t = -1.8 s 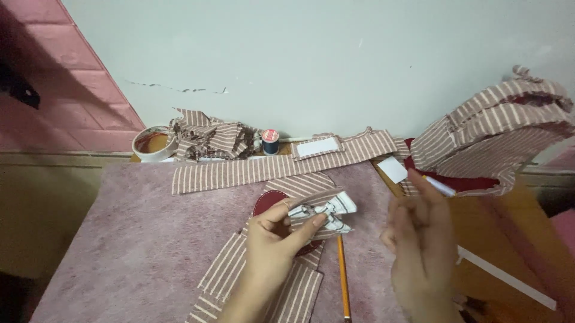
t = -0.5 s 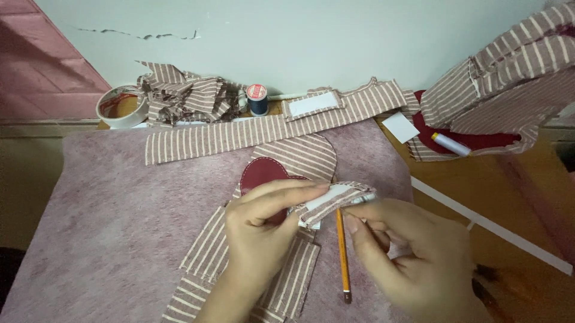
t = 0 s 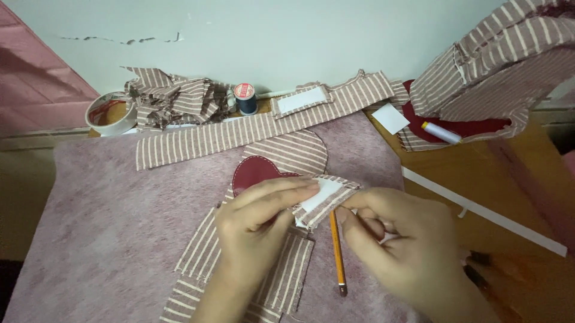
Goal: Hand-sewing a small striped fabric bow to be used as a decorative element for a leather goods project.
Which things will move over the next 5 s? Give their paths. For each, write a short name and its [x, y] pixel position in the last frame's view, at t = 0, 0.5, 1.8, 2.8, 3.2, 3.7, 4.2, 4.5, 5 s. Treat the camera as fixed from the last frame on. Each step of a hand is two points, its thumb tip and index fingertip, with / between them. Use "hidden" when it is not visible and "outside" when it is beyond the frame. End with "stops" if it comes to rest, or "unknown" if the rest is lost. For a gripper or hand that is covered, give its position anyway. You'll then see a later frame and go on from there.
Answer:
striped fabric patch with white striped bow: [325, 197] [316, 192] [322, 196] [316, 192] [322, 194] [325, 214] [335, 230] [337, 229] [313, 182]
sewing needle with thread: [338, 208] [321, 199] hidden hidden hidden hidden hidden hidden [326, 186]
left hand: [295, 202]/[312, 192] [300, 195]/[304, 184] [298, 201]/[311, 193] [289, 195]/[301, 189] [293, 199]/[307, 192] [312, 215]/[309, 200] [324, 228]/[322, 213] [328, 228]/[325, 213] [309, 197]/[295, 178]
right hand: [351, 217]/[342, 219] [332, 214]/[326, 214] [336, 213]/[335, 220] [324, 213]/[319, 203] [327, 214]/[317, 200] [345, 193]/[333, 188] [332, 205]/[326, 202] [335, 199]/[327, 195] [338, 190]/[345, 181]

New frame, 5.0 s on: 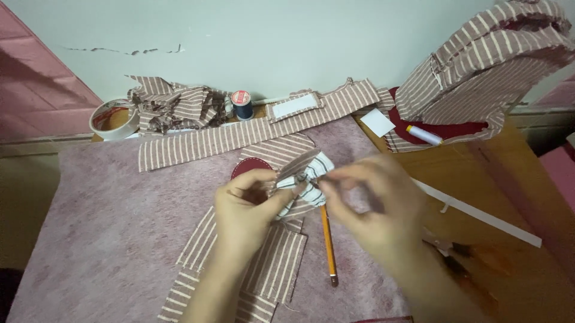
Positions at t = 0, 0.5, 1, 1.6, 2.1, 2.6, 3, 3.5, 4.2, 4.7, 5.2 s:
striped fabric patch with white striped bow: [304, 179] [308, 181] [305, 177] [302, 178] [303, 180] [298, 179] [248, 157] [266, 160] [288, 165] [303, 175] [311, 162]
left hand: [300, 193]/[287, 176] [301, 197]/[303, 183] [292, 193]/[289, 177] [302, 187]/[289, 169] [306, 194]/[300, 178] [296, 192]/[290, 174] [254, 149]/[245, 157] [261, 160]/[235, 181] [286, 170]/[276, 150] [296, 184]/[295, 161] [275, 166]/[295, 159]
right hand: [326, 186]/[332, 177] [326, 187]/[323, 188] [328, 184]/[328, 186] [347, 160]/[343, 161] [317, 183]/[316, 181] [323, 183]/[326, 187] [352, 173]/[356, 171] [350, 165]/[353, 157] [354, 158]/[343, 158] [311, 188]/[319, 167] [325, 169]/[346, 165]

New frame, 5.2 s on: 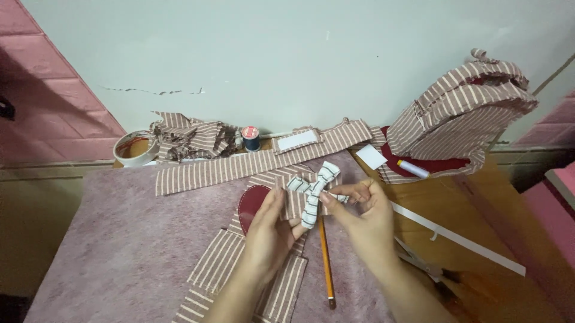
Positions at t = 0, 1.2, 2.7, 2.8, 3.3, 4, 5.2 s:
striped fabric patch with white striped bow: [314, 192] [303, 200] [307, 203] [308, 204] [308, 204] [307, 210] [309, 214]
left hand: [282, 195]/[300, 189] [310, 203]/[300, 203] [302, 213]/[299, 199] [302, 214]/[300, 199] [299, 212]/[299, 199] [279, 224]/[301, 207] [300, 217]/[306, 209]
right hand: [326, 199]/[344, 196] [316, 210]/[349, 207] [332, 214]/[329, 214] [332, 216]/[331, 212] [330, 222]/[324, 210] [318, 225]/[317, 217] [324, 219]/[319, 211]

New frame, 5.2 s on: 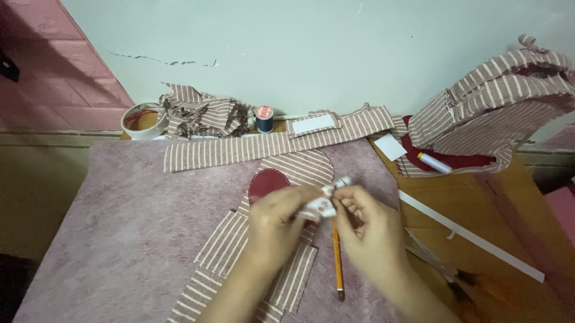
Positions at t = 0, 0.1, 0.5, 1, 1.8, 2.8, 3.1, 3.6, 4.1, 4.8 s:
striped fabric patch with white striped bow: [323, 201] [325, 200] [319, 195] [321, 196] [336, 216] [338, 215] [343, 224] [334, 205] [333, 204] [332, 264]
sewing needle with thread: hidden hidden hidden hidden hidden hidden [418, 149] hidden hidden [353, 237]
left hand: [312, 203]/[320, 195] [310, 203]/[321, 198] [299, 202]/[313, 193] [302, 205]/[316, 194] [327, 221]/[324, 202] [335, 226]/[327, 205] [337, 231]/[329, 213] [341, 204]/[329, 196] [336, 210]/[325, 199] [332, 248]/[329, 244]
right hand: [337, 207]/[332, 199] [337, 207]/[333, 197] [334, 208]/[329, 198] [333, 210]/[330, 201] [354, 190]/[349, 193] [423, 153]/[421, 158] [430, 150]/[431, 160] [338, 206]/[343, 198] [355, 196]/[353, 188] [377, 224]/[363, 230]

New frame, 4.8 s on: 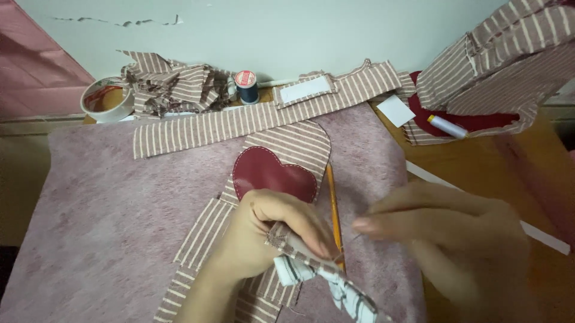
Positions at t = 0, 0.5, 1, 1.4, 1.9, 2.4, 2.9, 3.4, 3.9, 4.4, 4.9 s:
striped fabric patch with white striped bow: [325, 276] [305, 268] [308, 266] [320, 265] [328, 255] [326, 248] [334, 245] [332, 230] [319, 198] [318, 187] [310, 176]
sewing needle with thread: [351, 240] [337, 259] [337, 263] [332, 250] hidden hidden hidden hidden hidden hidden hidden
left hand: [325, 255]/[320, 251] [312, 261]/[313, 262] [311, 261]/[316, 255] [322, 268]/[322, 244] [321, 256]/[316, 229] [320, 251]/[312, 225] [324, 244]/[315, 218] [321, 230]/[311, 215] [323, 195]/[318, 179] [316, 189]/[310, 176] [292, 190]/[300, 170]
right hand: [381, 221]/[364, 232] [372, 211]/[346, 246] [363, 215]/[346, 247] [341, 224]/[340, 241] [340, 225]/[337, 239] [335, 220]/[329, 233] [343, 224]/[350, 221] [339, 200]/[343, 181] [331, 191]/[329, 176] [488, 169]/[505, 174] [363, 186]/[359, 170]

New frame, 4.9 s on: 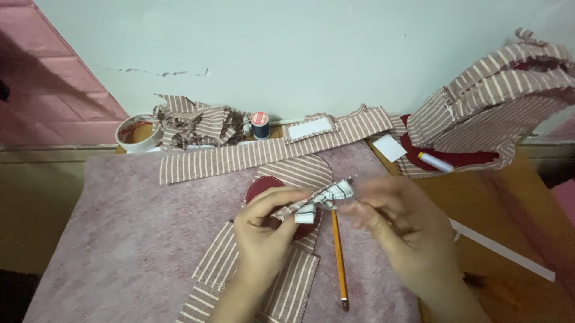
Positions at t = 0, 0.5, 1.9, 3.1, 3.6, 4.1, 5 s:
striped fabric patch with white striped bow: [316, 199] [318, 206] [316, 206] [337, 229] [339, 236] [340, 232] [324, 213]
sewing needle with thread: hidden [330, 212] [326, 204] hidden hidden [397, 162] hidden
left hand: [301, 212]/[308, 194] [302, 213]/[308, 199] [302, 216]/[313, 203] [328, 229]/[317, 219] [330, 238]/[322, 222] [334, 235]/[320, 227] [313, 195]/[313, 210]
right hand: [360, 207]/[356, 194] [342, 222]/[337, 217] [333, 217]/[331, 210] [346, 215]/[346, 205] [355, 225]/[345, 203] [413, 162]/[411, 169] [329, 208]/[323, 200]

